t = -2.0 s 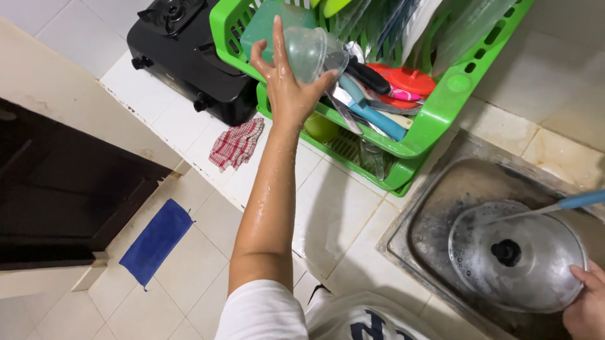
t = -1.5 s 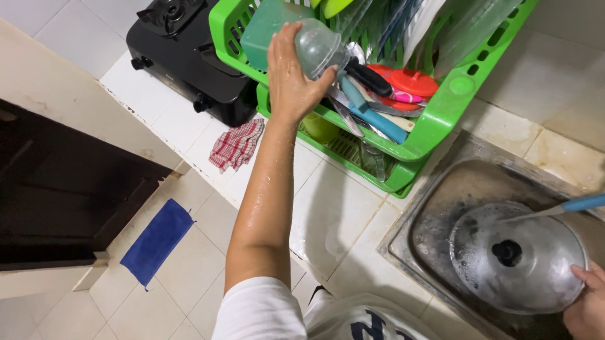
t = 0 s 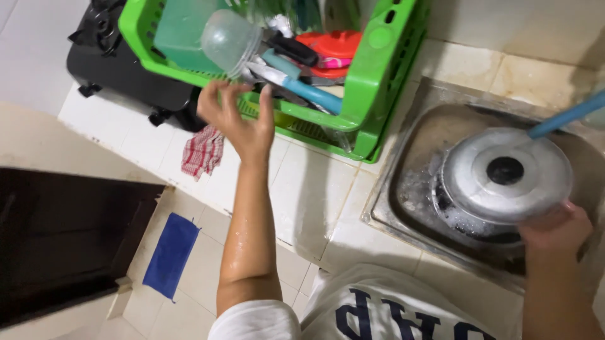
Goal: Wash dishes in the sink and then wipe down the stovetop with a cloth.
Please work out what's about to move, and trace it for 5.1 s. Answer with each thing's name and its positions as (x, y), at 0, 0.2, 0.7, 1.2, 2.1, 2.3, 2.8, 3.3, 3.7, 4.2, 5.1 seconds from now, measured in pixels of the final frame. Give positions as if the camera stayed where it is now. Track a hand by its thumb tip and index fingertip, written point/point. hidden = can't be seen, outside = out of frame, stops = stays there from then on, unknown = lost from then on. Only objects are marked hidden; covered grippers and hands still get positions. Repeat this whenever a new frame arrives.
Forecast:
aluminium pot lid with black knob: (507, 175) (499, 169) (489, 161) (490, 143) (494, 148) (513, 157) (527, 164) (522, 168) (531, 158) (522, 175) (531, 167)
left hand: (273, 94)/(250, 95) (382, 163)/(378, 153) (456, 130)/(452, 145) (465, 124)/(460, 136) (443, 127)/(454, 134) (460, 132)/(472, 138) (520, 127)/(523, 143) (498, 138)/(484, 131) (493, 133)/(484, 126) (497, 139)/(493, 135) (491, 128)/(480, 135)
right hand: (561, 200)/(545, 172) (537, 203)/(539, 184) (537, 174)/(523, 169) (504, 132)/(514, 119) (557, 146)/(561, 141) (595, 137)/(583, 134) (563, 165)/(565, 147) (538, 162)/(551, 144) (496, 148)/(490, 145) (535, 143)/(541, 133) (486, 155)/(502, 126)

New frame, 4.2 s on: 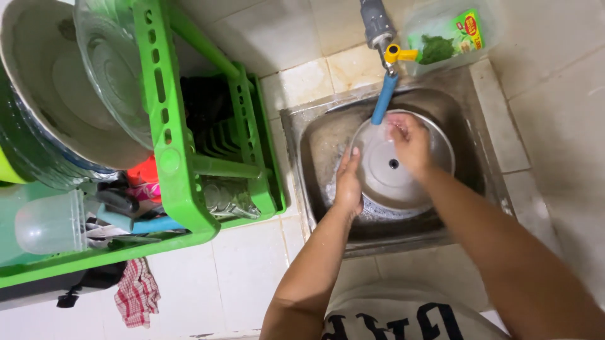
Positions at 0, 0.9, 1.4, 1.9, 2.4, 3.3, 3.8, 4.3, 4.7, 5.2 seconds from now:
aluminium pot lid with black knob: (397, 162) (398, 153) (410, 158) (408, 151) (374, 152) (395, 153) (352, 154) (240, 158) outside outside
left hand: (356, 151)/(356, 141) (348, 142)/(350, 143) (359, 142)/(375, 149) (358, 144)/(370, 155) (327, 147)/(345, 149) (339, 142)/(342, 149) (371, 180)/(371, 170) (139, 281)/(69, 252) outside outside
right hand: (391, 129)/(390, 119) (361, 162)/(356, 133) (438, 193)/(428, 177) (443, 115)/(439, 104) (383, 108)/(378, 108) (433, 141)/(436, 136) unknown

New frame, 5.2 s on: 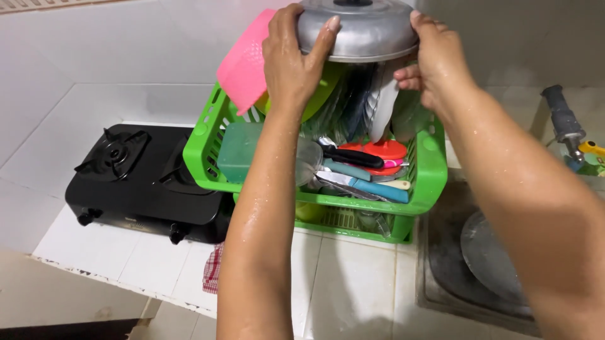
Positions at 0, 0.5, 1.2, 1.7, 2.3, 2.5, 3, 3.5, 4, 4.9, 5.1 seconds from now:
stainless steel bowl: (492, 253) (492, 253) (519, 258) (538, 267) (558, 285) (555, 282) (569, 258) (521, 225) (554, 222) (525, 226) (530, 226)
yellow tap handle: (592, 148) (592, 148) (592, 148) (592, 148) (592, 148) (592, 148) (592, 148) (592, 148) (592, 148) (602, 143) (604, 142)
left hand: (335, 28)/(301, 9) (333, 24)/(309, 10) (485, 240)/(489, 220) (484, 297)/(483, 287) (507, 291)/(495, 274) (517, 275)/(503, 253) (532, 223)/(514, 209) (566, 233)/(562, 213) (500, 215)/(477, 209) (482, 202)/(486, 205) (486, 201)/(491, 205)
right hand: (420, 18)/(412, 27) (423, 35)/(417, 36) (490, 295)/(488, 285) (524, 314)/(518, 310) (559, 327)/(537, 310) (569, 315)/(545, 290) (598, 237)/(581, 236) (560, 228)/(554, 222) outside/(588, 233) outside outside

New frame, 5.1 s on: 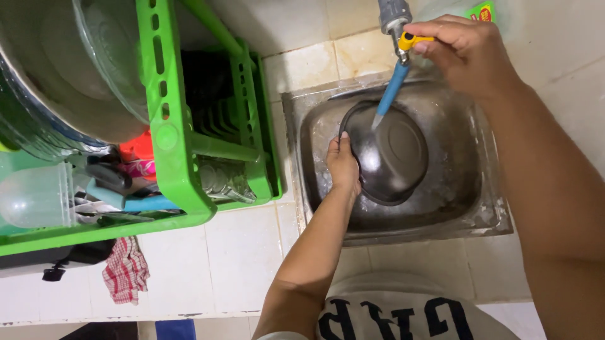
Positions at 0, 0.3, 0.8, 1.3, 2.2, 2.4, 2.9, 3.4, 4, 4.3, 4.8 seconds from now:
stainless steel bowl: (385, 153) (388, 151) (390, 153) (382, 156) (376, 155) (374, 157) (374, 146) (415, 170) (388, 152) (403, 172) (384, 140)
left hand: (344, 135)/(351, 136) (348, 133)/(356, 135) (341, 135)/(356, 136) (333, 132)/(345, 130) (324, 148)/(332, 143) (327, 145)/(337, 146) (321, 140)/(332, 136) (357, 141)/(374, 145) (349, 156)/(350, 141) (354, 172)/(362, 171) (344, 165)/(338, 138)
right hand: (420, 47)/(412, 32) (418, 48)/(411, 33) (390, 107)/(393, 105) (353, 140)/(346, 131) (344, 138)/(346, 121) (357, 121)/(357, 115) (381, 178)/(377, 155) (452, 129)/(450, 125) (406, 203)/(395, 191) (383, 150)/(381, 118) (383, 144)/(372, 119)

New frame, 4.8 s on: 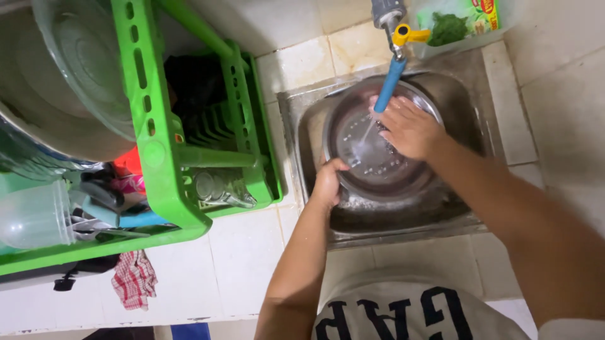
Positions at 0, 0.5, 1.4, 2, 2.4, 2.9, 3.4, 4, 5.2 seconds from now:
stainless steel bowl: (383, 139) (400, 146) (405, 155) (404, 160) (393, 148) (405, 153) (405, 160) (407, 143) (386, 160)
left hand: (343, 166)/(336, 138) (379, 126)/(376, 118) (362, 133)/(367, 127) (357, 140)/(362, 136) (350, 138)/(354, 131) (351, 138)/(366, 145) (377, 118)/(362, 113) (370, 156)/(346, 138) (343, 162)/(345, 168)
right hand: (383, 142)/(370, 117) (408, 57)/(416, 32) (416, 60)/(417, 42) (428, 36)/(414, 27) (395, 135)/(400, 133) (386, 203)/(370, 185) (411, 142)/(405, 142) (459, 130)/(451, 129) (433, 109)/(434, 87)

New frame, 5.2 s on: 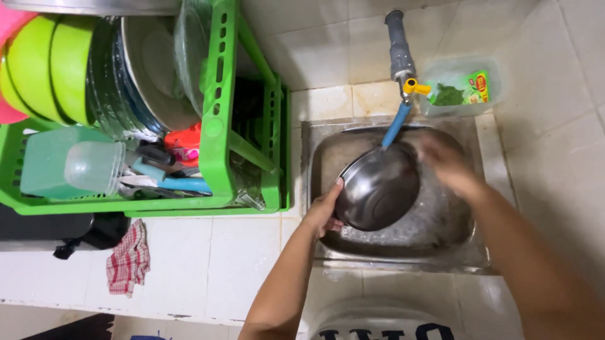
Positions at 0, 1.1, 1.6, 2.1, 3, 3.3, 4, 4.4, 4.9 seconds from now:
stainless steel bowl: (378, 187) (389, 204) (301, 172) (162, 122) outside outside (5, 160) hidden hidden
red and white checked cloth: (128, 259) (128, 259) (128, 259) (128, 259) (128, 259) (128, 259) (128, 259) (119, 253) (189, 247)
left hand: (340, 181)/(342, 191) (343, 209)/(347, 209) (294, 231)/(298, 220) (90, 216)/(98, 199) outside outside outside (132, 263)/(114, 251) (202, 261)/(191, 248)
right hand: (423, 151)/(426, 133) (423, 182)/(422, 179) unknown

